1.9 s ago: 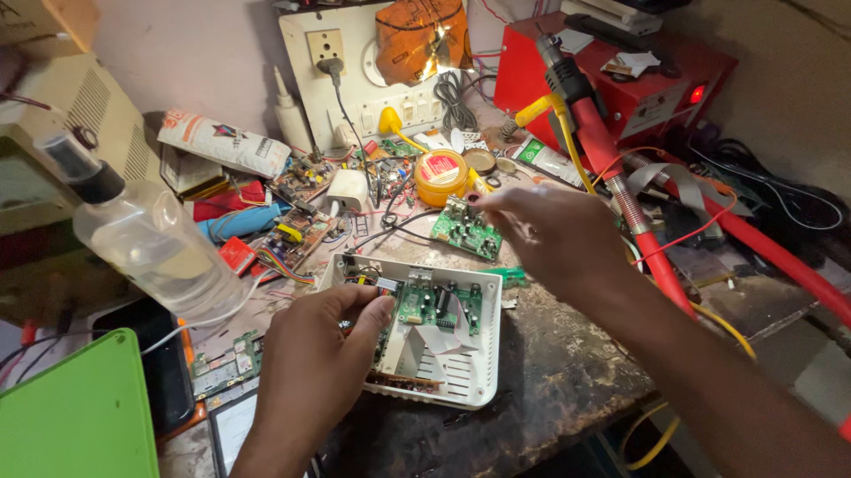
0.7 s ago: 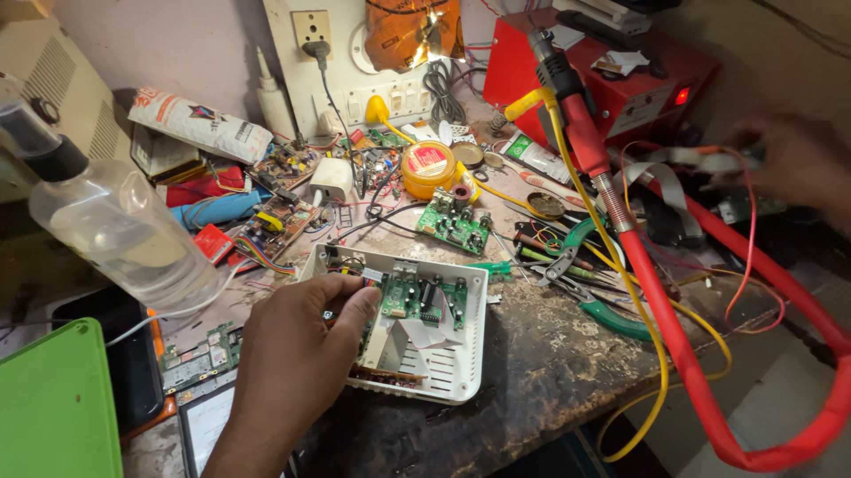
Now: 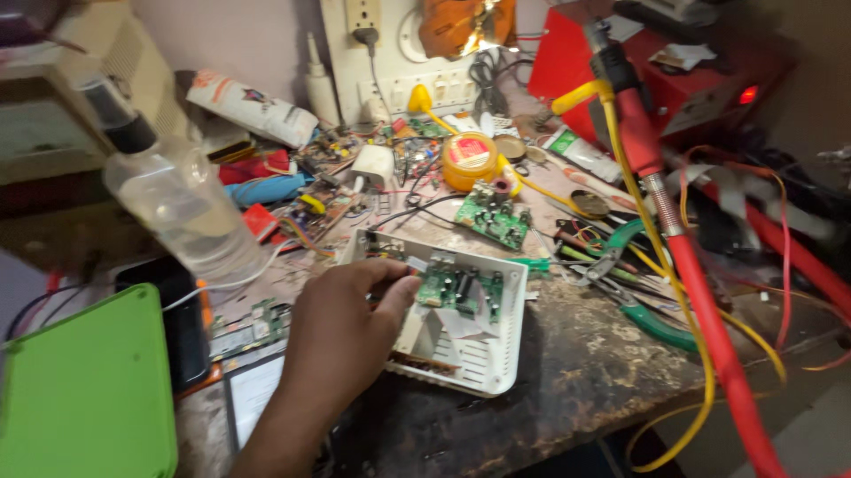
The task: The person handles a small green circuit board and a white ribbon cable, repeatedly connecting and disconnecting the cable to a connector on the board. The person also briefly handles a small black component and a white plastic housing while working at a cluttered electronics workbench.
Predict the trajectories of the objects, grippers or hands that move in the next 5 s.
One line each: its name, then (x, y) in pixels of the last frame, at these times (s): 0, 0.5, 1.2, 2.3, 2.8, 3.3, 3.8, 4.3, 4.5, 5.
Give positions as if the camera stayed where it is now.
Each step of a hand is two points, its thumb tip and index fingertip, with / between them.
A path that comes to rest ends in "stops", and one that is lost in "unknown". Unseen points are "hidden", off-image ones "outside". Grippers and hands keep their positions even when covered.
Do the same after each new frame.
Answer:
dark green circuit board with metal ports: hidden hidden (453, 204) (459, 224) (464, 231) (465, 238) (464, 247) (467, 260) (468, 265) (464, 269)
multicolored wire bundle with white plug: (403, 266) (413, 265) (400, 250) (415, 254) (417, 253) (416, 252) (390, 277) stops
left hand: (416, 280)/(407, 271) (422, 282)/(414, 277) (396, 252)/(399, 257) (422, 267)/(412, 266) (423, 265)/(414, 262) (423, 263)/(417, 263) (422, 260)/(418, 260) stops

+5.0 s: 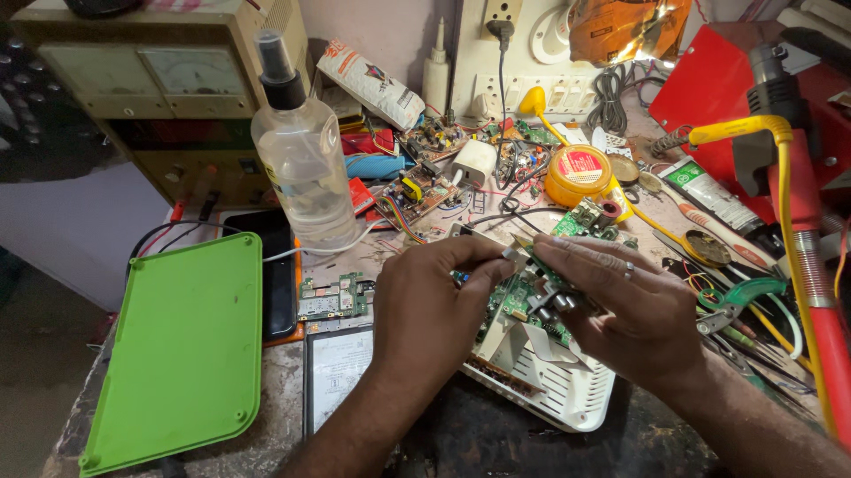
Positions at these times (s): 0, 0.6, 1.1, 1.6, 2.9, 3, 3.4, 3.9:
left hand: (501, 266)/(500, 259) (503, 268)/(499, 264) (502, 268)/(501, 263) (502, 267)/(498, 262) (506, 273)/(491, 270) (503, 271)/(494, 267) (506, 266)/(508, 221) (513, 264)/(520, 254)

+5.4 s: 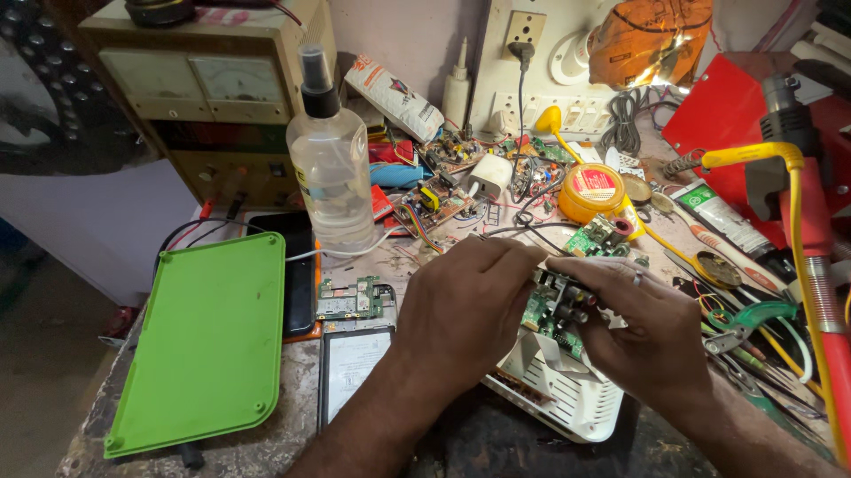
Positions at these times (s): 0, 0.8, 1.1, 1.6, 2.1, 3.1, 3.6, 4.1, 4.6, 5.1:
dark green circuit board with metal ports: (565, 293) (558, 297) (565, 294) (570, 275) (535, 244) (558, 250) (563, 252) stops
white-grey ribbon cable with black connector: (558, 357) (558, 357) (558, 357) (558, 357) (558, 357) (570, 350) (559, 359) (563, 375) (565, 341) (583, 362)
multicolored wire bundle with white plug: hidden hidden (508, 297) (510, 295) (495, 311) stops
left hand: (530, 280)/(539, 256) (523, 279)/(531, 263) (515, 286)/(525, 268) (516, 276)/(519, 258) (520, 258)/(525, 175) (541, 248)/(537, 214) (549, 250)/(546, 212) (548, 250)/(541, 211) (544, 252)/(538, 216) (546, 254)/(540, 218)
right hand: (580, 307)/(561, 256) (579, 313)/(557, 262) (589, 310)/(554, 260) (577, 287)/(566, 243) (554, 230)/(542, 212) (606, 336)/(602, 321) (595, 348)/(587, 333) (583, 359)/(589, 327) (593, 339)/(579, 292) (588, 333)/(581, 319)

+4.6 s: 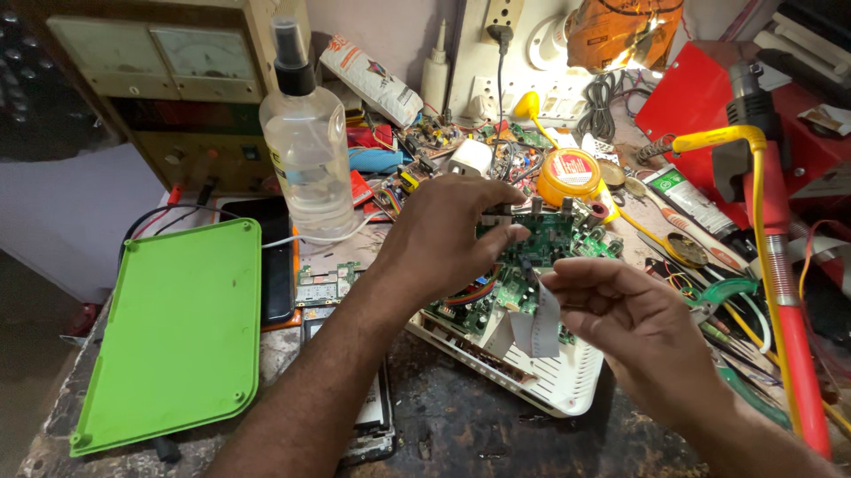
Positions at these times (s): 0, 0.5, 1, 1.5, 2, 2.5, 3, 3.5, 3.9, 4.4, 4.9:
white-grey ribbon cable with black connector: (544, 323) (561, 341) (558, 336) (548, 345) (546, 346) (551, 335) (553, 351) (547, 342) (548, 341) (555, 338) (548, 334)
right hand: (570, 320)/(557, 275) (566, 315)/(559, 301) (574, 306)/(563, 286) (574, 328)/(556, 304) (560, 344)/(567, 291) (569, 328)/(560, 304) (572, 331)/(552, 306) (574, 347)/(558, 315) (570, 335)/(565, 315) (579, 332)/(578, 319) (572, 331)/(568, 315)

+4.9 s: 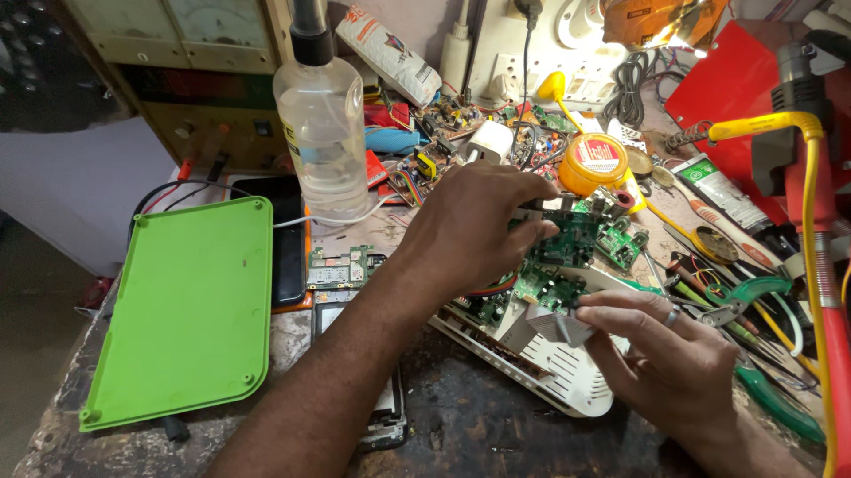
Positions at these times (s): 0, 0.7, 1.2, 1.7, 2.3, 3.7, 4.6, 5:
white-grey ribbon cable with black connector: (565, 327) (560, 341) (571, 316) (583, 312) (594, 317) (569, 346) (565, 342) (563, 339)
right hand: (588, 323)/(586, 308) (582, 342)/(568, 271) (598, 311)/(570, 269) (606, 312)/(575, 276) (594, 314)/(578, 287) (587, 334)/(560, 299) (577, 336)/(575, 313) (568, 358)/(569, 315)

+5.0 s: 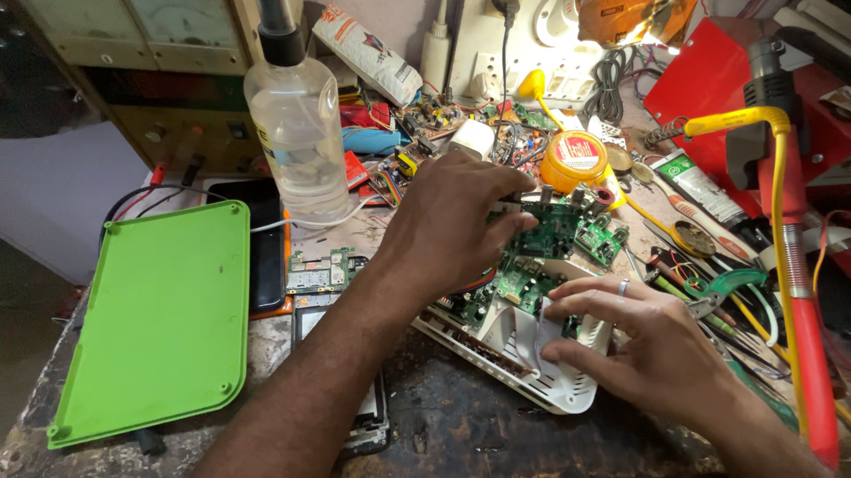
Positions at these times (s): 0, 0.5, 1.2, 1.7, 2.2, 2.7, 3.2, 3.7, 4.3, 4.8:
dark green circuit board with metal ports: (545, 228) (547, 228) (550, 230) (564, 230) (568, 229) (565, 227) (577, 233) (582, 241) (584, 243) (590, 247)
white-grey ribbon cable with black connector: (548, 336) (554, 330) (560, 324) (563, 314) (564, 316) (559, 311) (561, 317) (555, 321) stops
left hand: (533, 225)/(529, 189) (532, 223)/(531, 187) (542, 224)/(537, 188) (555, 231)/(551, 199) (554, 232)/(556, 201) (554, 228)/(552, 198) (564, 242)/(567, 208) (565, 250)/(570, 213) (573, 251)/(573, 214) (575, 253)/(581, 215)
right hand: (553, 355)/(553, 312) (583, 332)/(554, 293) (571, 295)/(568, 278) (569, 286)/(569, 275) (571, 288)/(573, 277) (579, 294)/(565, 266) (563, 286)/(622, 204) (567, 287)/(587, 242) (566, 289)/(581, 225) (567, 289)/(578, 250)

